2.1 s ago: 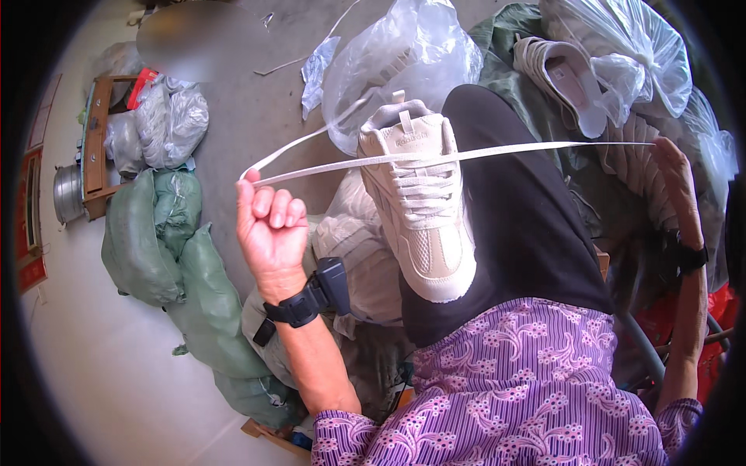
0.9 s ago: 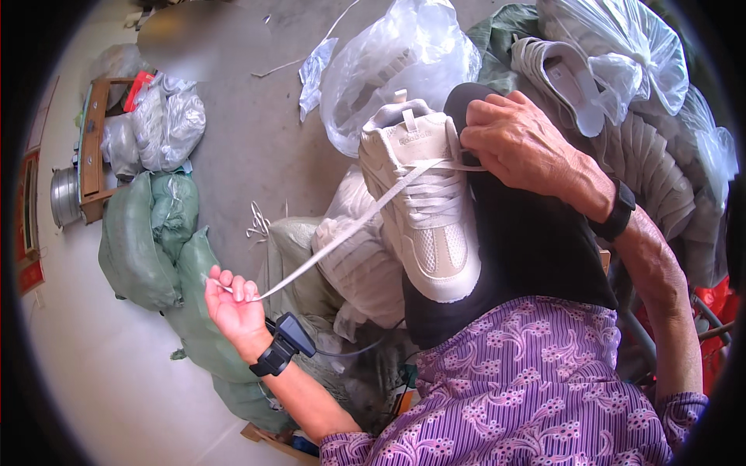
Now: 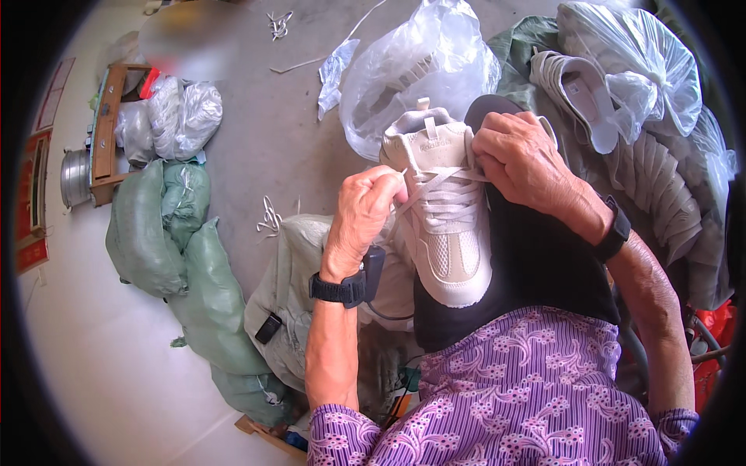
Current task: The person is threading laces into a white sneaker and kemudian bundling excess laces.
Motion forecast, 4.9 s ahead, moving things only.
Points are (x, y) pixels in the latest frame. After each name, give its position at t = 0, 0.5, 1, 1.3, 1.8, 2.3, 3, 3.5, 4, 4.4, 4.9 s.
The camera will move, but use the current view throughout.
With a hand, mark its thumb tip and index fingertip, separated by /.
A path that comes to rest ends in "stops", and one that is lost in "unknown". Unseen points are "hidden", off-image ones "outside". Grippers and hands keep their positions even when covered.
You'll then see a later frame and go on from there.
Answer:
white shoelace: (443, 186) (445, 185) (444, 194) (446, 191) (438, 173) (442, 174) (434, 175) (444, 176) (446, 176) (442, 177) (469, 172)
left hand: (398, 178)/(399, 198) (405, 162)/(403, 188) (406, 166)/(409, 191) (409, 165)/(413, 185) (310, 172)/(320, 152) (324, 162)/(332, 139) (348, 175)/(353, 154) (360, 162)/(367, 151) (369, 146)/(377, 144) (368, 146)/(371, 145) (460, 151)/(463, 160)
right hand: (490, 158)/(487, 154) (493, 154)/(491, 149) (425, 153)/(412, 153) (430, 153)/(428, 155) (536, 98)/(536, 97) (476, 139)/(465, 128) (467, 134)/(466, 126) (509, 94)/(513, 90) (519, 84)/(521, 81) (510, 106)/(514, 97) (489, 157)/(489, 157)

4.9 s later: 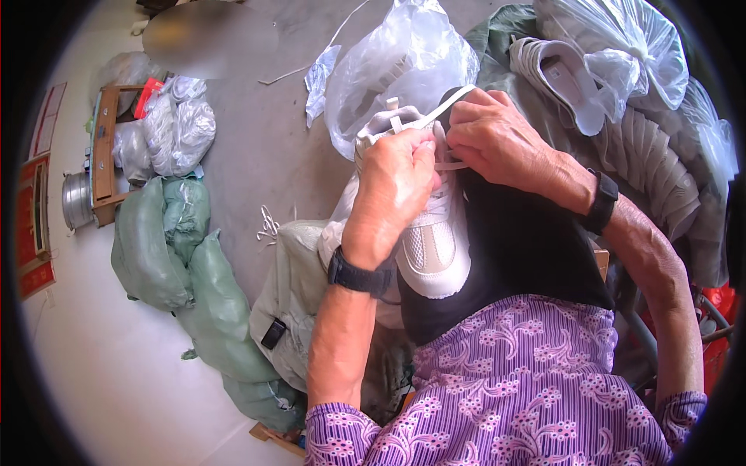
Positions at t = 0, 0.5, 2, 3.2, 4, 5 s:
white sneaker upper: (427, 210) (427, 208) (415, 201) (408, 203) (412, 199) (403, 202)
white shoelace: (443, 167) (446, 171) (413, 164) (410, 167) (411, 168) (417, 190)
left hand: (430, 147)/(435, 155) (437, 148)/(438, 157) (245, 144)/(240, 138) (350, 159)/(354, 157) (358, 130)/(350, 127) (359, 156)/(359, 158)
right hand: (462, 149)/(463, 150) (459, 155)/(461, 147) (475, 163)/(482, 150) (466, 147)/(473, 147) (446, 139)/(448, 136) (396, 159)/(393, 150)

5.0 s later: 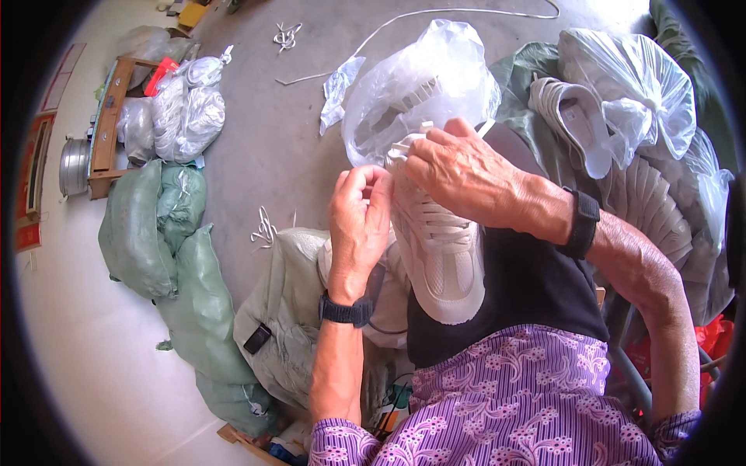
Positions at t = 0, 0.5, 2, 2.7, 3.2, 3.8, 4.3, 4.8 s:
white sneaker upper: (441, 227) (448, 228) (462, 202) (462, 202) (462, 202) (462, 202) (453, 227) (445, 228)
white shoelace: (441, 216) (440, 216) (438, 172) (442, 182) (443, 189) (444, 192) (442, 194) (439, 197)
left hand: (389, 174)/(386, 176) (417, 160)/(421, 145) (345, 169)/(364, 186) (249, 208)/(266, 210) (261, 210)/(269, 200) (275, 198)/(288, 199) (338, 180)/(348, 177) (382, 180)/(381, 182)
right hand: (425, 183)/(423, 173) (447, 184)/(442, 176) (498, 147)/(514, 144) (563, 125)/(555, 132) (587, 124)/(575, 132) (519, 167)/(517, 156) (501, 170)/(510, 172) (492, 170)/(493, 170)

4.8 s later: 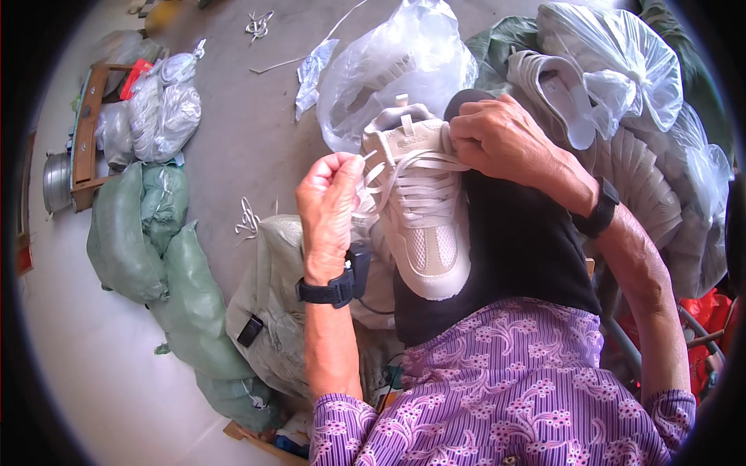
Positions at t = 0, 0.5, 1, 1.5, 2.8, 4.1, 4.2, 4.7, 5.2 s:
white sneaker upper: (420, 200) (421, 203) (418, 205) (415, 209) (431, 210) (422, 201) stops
white shoelace: (416, 171) (418, 173) (420, 177) (419, 181) (446, 168) (419, 164) stops
left hand: (356, 158)/(355, 160) (377, 147)/(373, 154) (372, 154)/(377, 161) (362, 152)/(370, 157) (440, 135)/(434, 135) (368, 115)/(363, 112) (368, 126)/(362, 124) (378, 156)/(376, 157) (354, 154)/(362, 162)
right hand: (470, 141)/(471, 141) (470, 142)/(471, 140) (415, 133)/(409, 128) (405, 141)/(403, 143) (471, 140)/(473, 139) (463, 162)/(470, 149) (467, 158)/(474, 145) (482, 161)/(491, 159) (453, 119)/(443, 114)

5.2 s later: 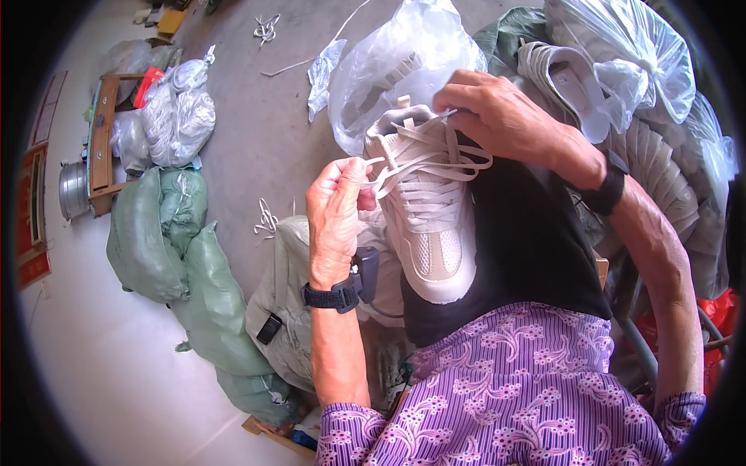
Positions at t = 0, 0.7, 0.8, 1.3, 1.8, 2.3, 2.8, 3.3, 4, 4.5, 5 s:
white sneaker upper: (424, 204) (424, 204) (424, 204) (424, 202) (431, 200) (463, 184) (452, 197) (398, 192) (381, 93) hidden hidden
white shoelace: (427, 169) (429, 167) (430, 168) (427, 164) (437, 160) (465, 136) (443, 154) (384, 161) hidden hidden hidden
white sneaker upper: hidden hidden hidden hidden hidden (455, 277) (452, 241) (282, 289) (458, 181) (432, 188) (450, 196)
left hand: (358, 160)/(368, 167) (350, 146)/(365, 153) (349, 147)/(367, 154) (354, 151)/(362, 156) (381, 216)/(385, 225) (445, 246)/(444, 250) (456, 254)/(438, 246) (259, 305)/(246, 297) (477, 251)/(495, 248) (404, 255)/(402, 208) (454, 163)/(419, 114)
right hand: (457, 120)/(447, 115) (456, 95)/(456, 92) (456, 97)/(456, 94) (474, 111)/(469, 105) (503, 157)/(487, 149) (507, 148)/(500, 164) (495, 157)/(487, 166) (444, 152)/(453, 153) (516, 156)/(500, 158) (488, 231)/(485, 220) (494, 209)/(498, 204)

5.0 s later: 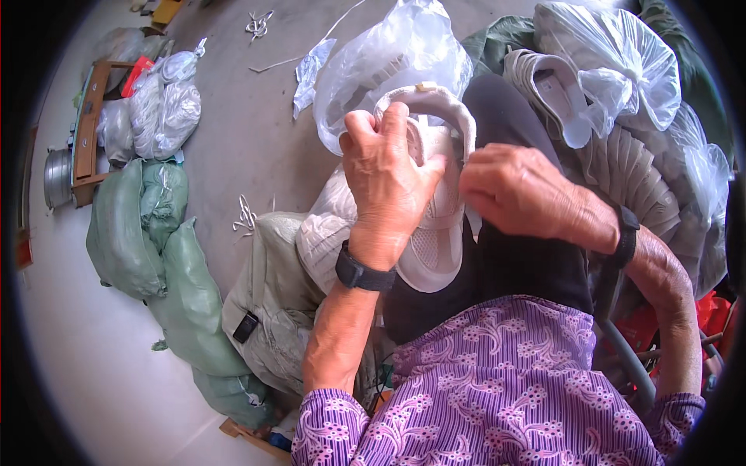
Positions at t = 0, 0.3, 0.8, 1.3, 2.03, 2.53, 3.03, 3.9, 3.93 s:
white sneaker upper: (431, 192) (417, 194) (412, 198) (400, 204) (379, 211) (423, 211) stops
knotted bundle of white laces: hidden hidden hidden (546, 206) (533, 208) (650, 106) (657, 92) (593, 85) (595, 86)
left hand: (436, 159)/(404, 110) (407, 146)/(375, 122) (390, 145)/(372, 124) (369, 138)/(372, 127) (358, 140)/(358, 129) (456, 105)/(462, 96) (575, 92)/(577, 78) (561, 59)/(565, 54) (555, 55)/(559, 50)
right hand: (475, 204)/(478, 200) (461, 181)/(452, 175) (493, 147)/(489, 142) (575, 200)/(574, 198) (553, 184)/(547, 180) (645, 77)/(640, 73) unknown

